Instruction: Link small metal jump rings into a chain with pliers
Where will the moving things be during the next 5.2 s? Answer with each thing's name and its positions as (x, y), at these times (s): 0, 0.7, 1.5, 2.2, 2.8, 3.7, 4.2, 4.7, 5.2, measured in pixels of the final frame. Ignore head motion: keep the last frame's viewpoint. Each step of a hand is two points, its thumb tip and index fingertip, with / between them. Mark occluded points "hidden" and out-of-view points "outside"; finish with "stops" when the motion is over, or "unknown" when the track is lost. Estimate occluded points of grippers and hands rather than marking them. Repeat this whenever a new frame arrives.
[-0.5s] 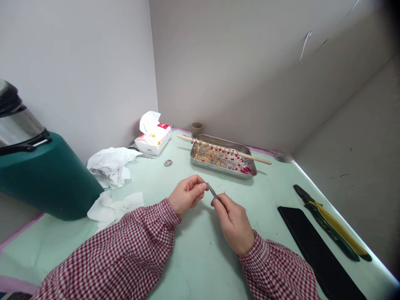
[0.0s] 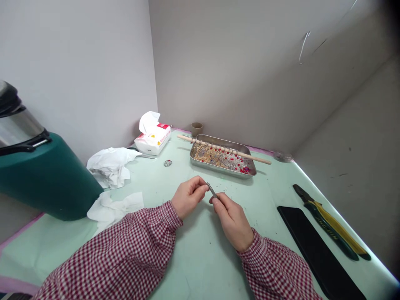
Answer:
needle-nose pliers with black and red handles: (214, 194) (214, 195) (216, 194) (215, 193) (214, 195) (227, 192) (222, 238) (224, 266) (236, 256)
small metal jump ring chain piece: (207, 184) (207, 185) (208, 185) (208, 186) (206, 187) (205, 192) (210, 244) (206, 265) (202, 286)
left hand: (209, 186)/(207, 192) (209, 186)/(208, 193) (209, 184)/(209, 192) (208, 185)/(207, 194) (207, 187)/(206, 196) (207, 200)/(202, 197) (210, 258)/(213, 252) (205, 290)/(212, 270) outside/(210, 295)
right hand: (215, 199)/(215, 209) (216, 200)/(215, 207) (216, 199)/(214, 207) (217, 199)/(215, 207) (216, 201)/(212, 204) (229, 205)/(228, 198) (229, 270)/(226, 253) outside/(231, 290) (247, 291)/(241, 272)

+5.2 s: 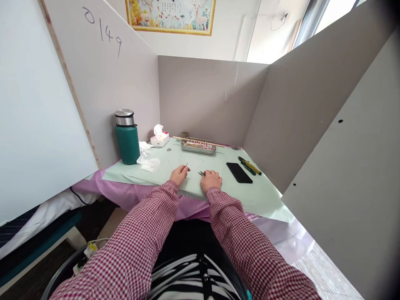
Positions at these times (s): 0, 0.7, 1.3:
small metal jump ring chain piece: (187, 165) (174, 167) hidden
left hand: (188, 168)/(190, 172) (177, 170)/(179, 174) (151, 205)/(146, 217)
right hand: (205, 175)/(204, 175) (207, 179)/(206, 177) (310, 211)/(298, 209)

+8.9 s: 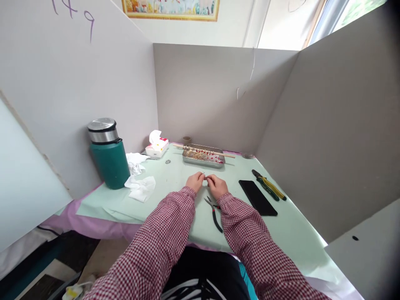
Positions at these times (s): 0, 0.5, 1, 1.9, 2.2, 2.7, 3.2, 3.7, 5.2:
needle-nose pliers with black and red handles: (212, 207) (212, 207) (212, 207) (212, 207) (215, 208) (215, 171) (208, 176) (204, 178) (205, 180)
right hand: (208, 178)/(205, 179) (209, 180)/(206, 179) (209, 179)/(208, 181) (210, 192)/(214, 191) (216, 220)/(216, 210) (214, 175)/(214, 175) (209, 180)/(207, 176) (206, 183)/(203, 180) (206, 183)/(204, 180)

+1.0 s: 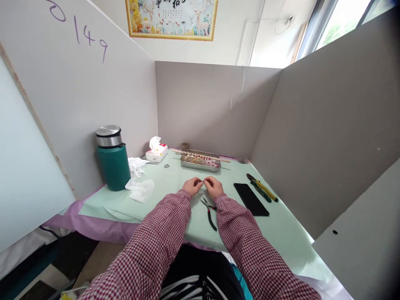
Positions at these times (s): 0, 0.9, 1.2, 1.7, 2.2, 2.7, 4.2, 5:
needle-nose pliers with black and red handles: (208, 207) (208, 207) (210, 209) (211, 174) (205, 179) (201, 181) stops
small metal jump ring chain piece: (202, 181) (199, 179) hidden hidden hidden (195, 177) stops
left hand: (202, 184)/(202, 184) (198, 181)/(199, 182) (198, 182)/(199, 183) (198, 180)/(198, 182) (195, 178)/(199, 180) (194, 175)/(196, 178) stops
right hand: (205, 181)/(204, 183) (205, 192)/(209, 192) (211, 219)/(211, 210) (210, 177)/(210, 177) (205, 182)/(203, 178) (202, 185)/(200, 182) stops

